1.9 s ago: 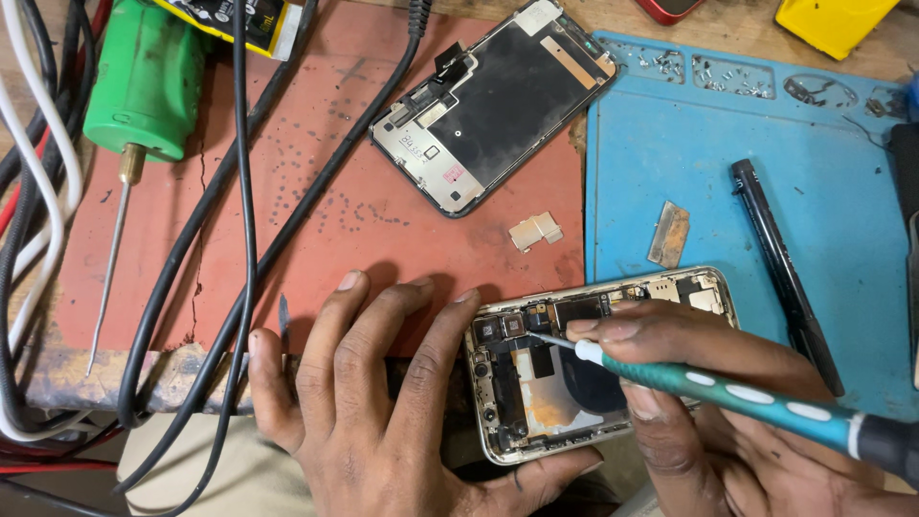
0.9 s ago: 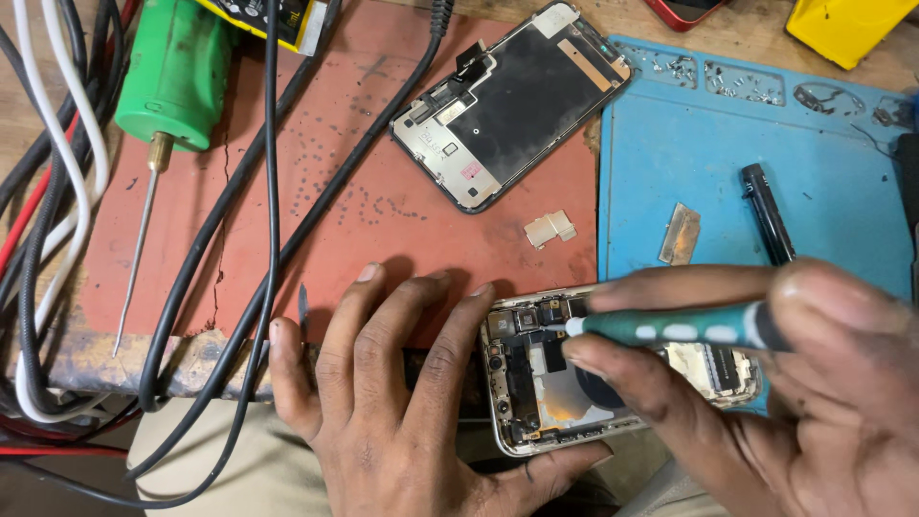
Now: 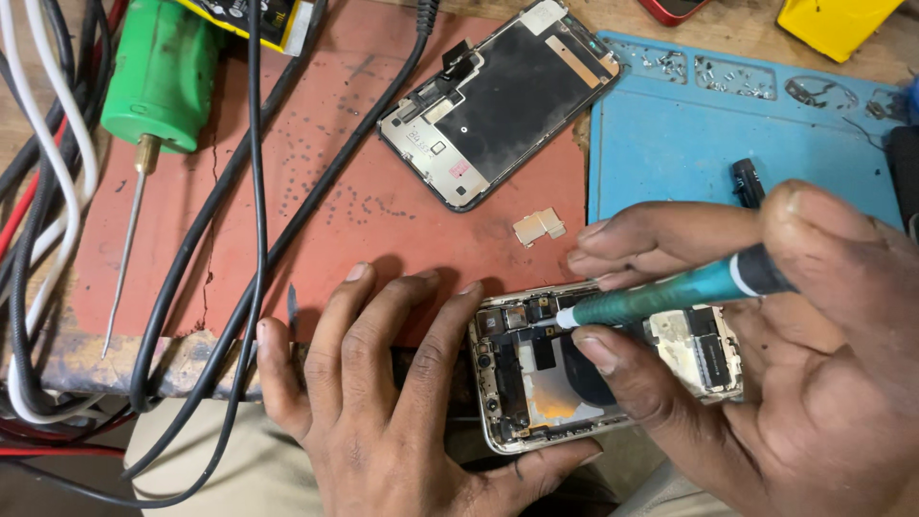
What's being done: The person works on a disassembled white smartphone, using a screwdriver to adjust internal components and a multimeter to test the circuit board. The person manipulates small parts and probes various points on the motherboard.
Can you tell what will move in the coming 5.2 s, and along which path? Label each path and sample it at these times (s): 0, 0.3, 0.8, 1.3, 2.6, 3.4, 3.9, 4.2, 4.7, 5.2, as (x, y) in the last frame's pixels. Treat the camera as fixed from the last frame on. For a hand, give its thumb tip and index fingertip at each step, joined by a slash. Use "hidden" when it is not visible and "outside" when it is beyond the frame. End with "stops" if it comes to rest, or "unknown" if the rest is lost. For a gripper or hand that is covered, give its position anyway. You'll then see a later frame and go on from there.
teal precision screwdriver: (668, 293) (647, 331) (670, 310) (671, 294) (780, 238) (863, 153) (849, 120) (854, 104) (883, 174) (771, 163)
right hand: (629, 365)/(733, 216) (644, 383)/(740, 282) (589, 345)/(755, 155) (595, 327)/(631, 206) (677, 286)/(779, 174) (794, 179)/(845, 134) (721, 186)/(731, 129) (760, 161)/(771, 122) (760, 218)/(794, 172) (659, 225)/(725, 201)

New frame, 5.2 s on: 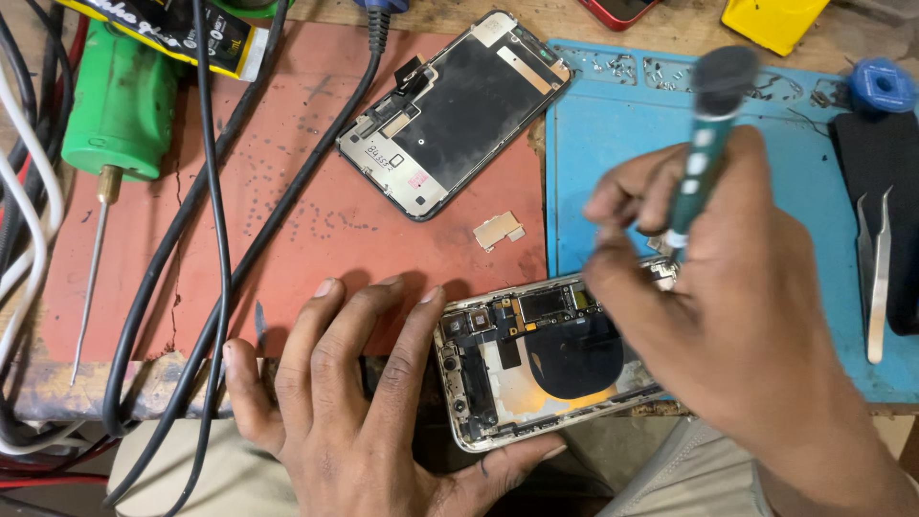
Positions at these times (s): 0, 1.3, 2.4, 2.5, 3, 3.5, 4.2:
teal precision screwdriver: (699, 158) (600, 116) (588, 233) (583, 236) (591, 246) (774, 212) (751, 248)
small notched metal shield plate: (498, 230) (483, 231) (469, 328) (468, 329) (469, 324) (463, 326) (462, 337)
left hand: (553, 428)/(424, 295) (552, 445)/(424, 298) (550, 445)/(424, 303) (552, 445)/(423, 303) (551, 441)/(421, 300) (550, 442)/(462, 322) (499, 377)/(471, 323)
right hand: (605, 223)/(662, 196) (502, 232)/(565, 191) (518, 324)/(561, 292) (517, 325)/(559, 296) (527, 314)/(573, 293) (680, 248)/(711, 239) (725, 236)/(720, 218)

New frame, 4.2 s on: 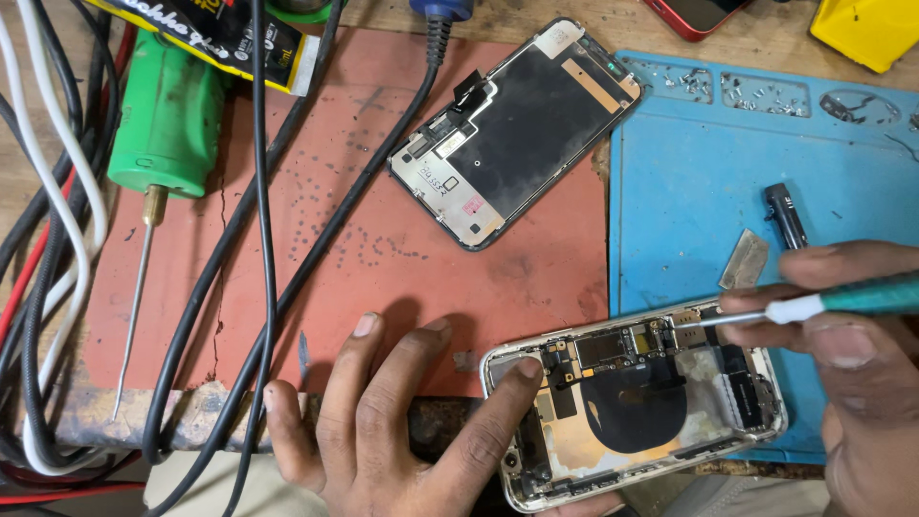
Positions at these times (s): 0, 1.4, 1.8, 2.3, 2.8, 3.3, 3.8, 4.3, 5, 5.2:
teal precision screwdriver: (847, 300) (891, 223) (883, 224) (804, 310) (765, 317) (759, 322) (779, 341) (779, 408) (780, 414) (781, 417)
left hand: (552, 423)/(522, 361) (599, 485)/(521, 376) (598, 486)/(522, 377) (616, 478)/(523, 363) (606, 487)/(522, 370) (611, 490)/(525, 371) (565, 441)/(518, 367) (558, 440)/(513, 412) (555, 446)/(523, 418) (554, 447)/(526, 421)
right hand: (820, 286)/(805, 259) (798, 231)/(829, 210) (796, 244)/(826, 224) (708, 331)/(723, 283) (675, 351)/outside (672, 353)/outside (678, 378)/(697, 320) (684, 428)/(692, 375) stops

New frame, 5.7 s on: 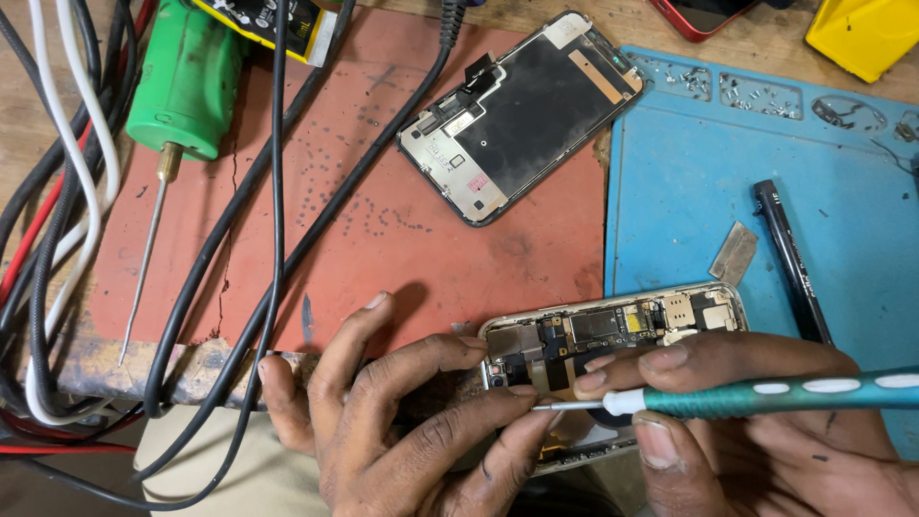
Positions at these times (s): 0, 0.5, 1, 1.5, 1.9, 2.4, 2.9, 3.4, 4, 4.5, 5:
teal precision screwdriver: (754, 393) (749, 394) (768, 333) (747, 337) (745, 339) (742, 343) (743, 368) (695, 368) (688, 342) (695, 381) (779, 313)
left hand: (547, 415)/(518, 391) (561, 420)/(516, 388) (598, 476)/(515, 353) (596, 467)/(514, 349) (603, 468)/(518, 346) (601, 465)/(518, 342) (600, 461)/(523, 353) (575, 451)/(527, 369) (578, 456)/(523, 369) stops
right hand: (657, 405)/(671, 358) (652, 403)/(667, 354) (671, 357)/(690, 302) (646, 354)/(673, 304) (646, 364)/(660, 312) (650, 372)/(667, 321) (631, 387)/(654, 323) (636, 387)/(664, 316) (701, 397)/(701, 334) (807, 302)/(638, 354) (700, 307)/(727, 229)

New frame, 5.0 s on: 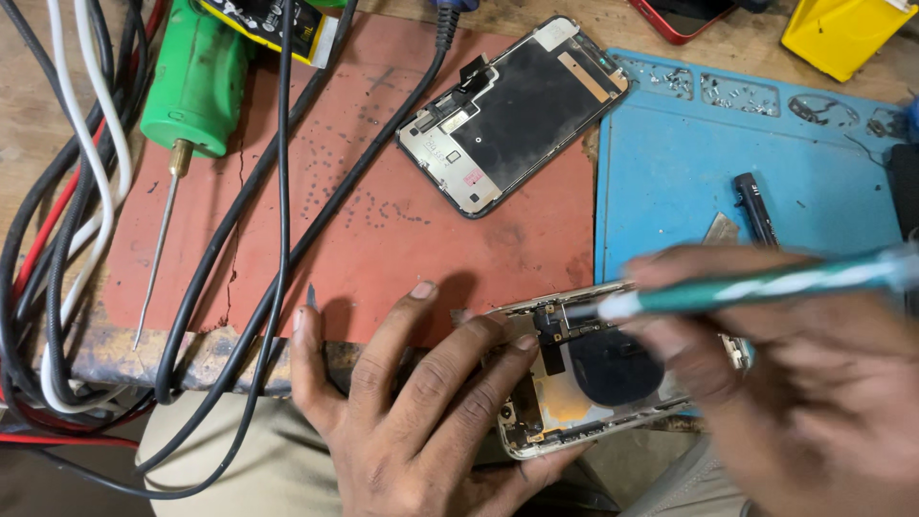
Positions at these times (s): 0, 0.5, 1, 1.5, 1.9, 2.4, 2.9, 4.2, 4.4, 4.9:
teal precision screwdriver: (754, 286) (833, 166) (832, 170) (717, 316) (707, 328) (707, 334) (709, 335) (687, 348) (688, 364) (687, 365)
left hand: (576, 434)/(515, 352) (582, 429)/(516, 351) (596, 453)/(517, 345) (548, 396)/(492, 356) (532, 392)/(502, 369) (525, 396)/(508, 380) (525, 393)/(506, 377) (585, 487)/(445, 310) (577, 482)/(473, 330) (577, 478)/(493, 342)
right hand: (682, 283)/(705, 210) (781, 190)/(798, 178) (777, 194)/(792, 177) (662, 346)/(659, 300) (651, 359)/(654, 311) (651, 361)/(657, 312) (654, 360)/(659, 311) (600, 373)/(608, 304) (602, 394)/(604, 330) (602, 401)/(608, 343)

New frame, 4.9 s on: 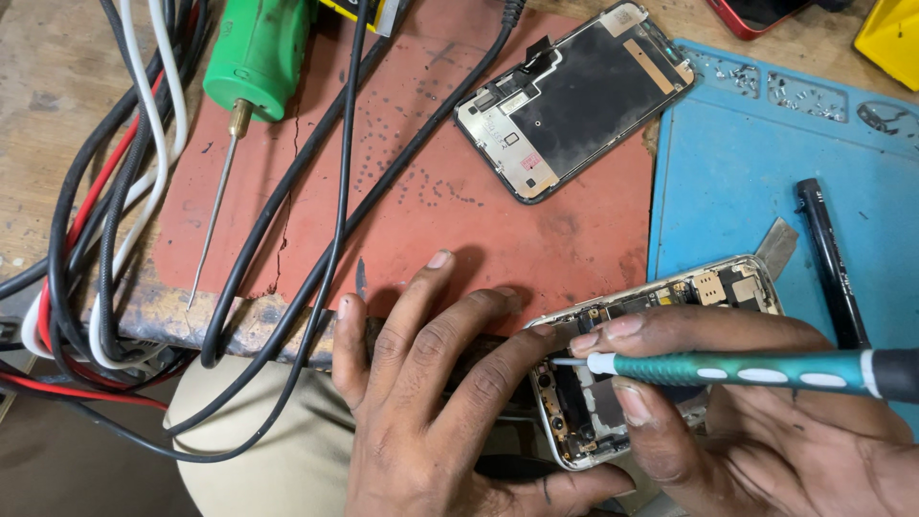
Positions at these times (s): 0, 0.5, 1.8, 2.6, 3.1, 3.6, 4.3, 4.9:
teal precision screwdriver: (747, 371) (726, 384) (714, 346) (725, 394) (829, 430) outside (852, 361) (781, 428)
opened white smartphone body: (658, 362) (653, 362) (662, 358) (669, 357) (673, 357) (671, 353) (679, 349) (673, 339)
left hand: (623, 475)/(543, 331) (623, 482)/(498, 306) (621, 470)/(478, 307) (614, 463)/(489, 304) (617, 466)/(503, 307) (616, 457)/(515, 303) (608, 436)/(491, 281) (598, 411)/(490, 271)
right hand: (650, 400)/(661, 342) (603, 355)/(621, 269) (794, 246)/(625, 337) (678, 425)/(753, 280) (774, 447)/(854, 363) (913, 303)/outside (886, 390)/(827, 363) (685, 405)/(673, 361)

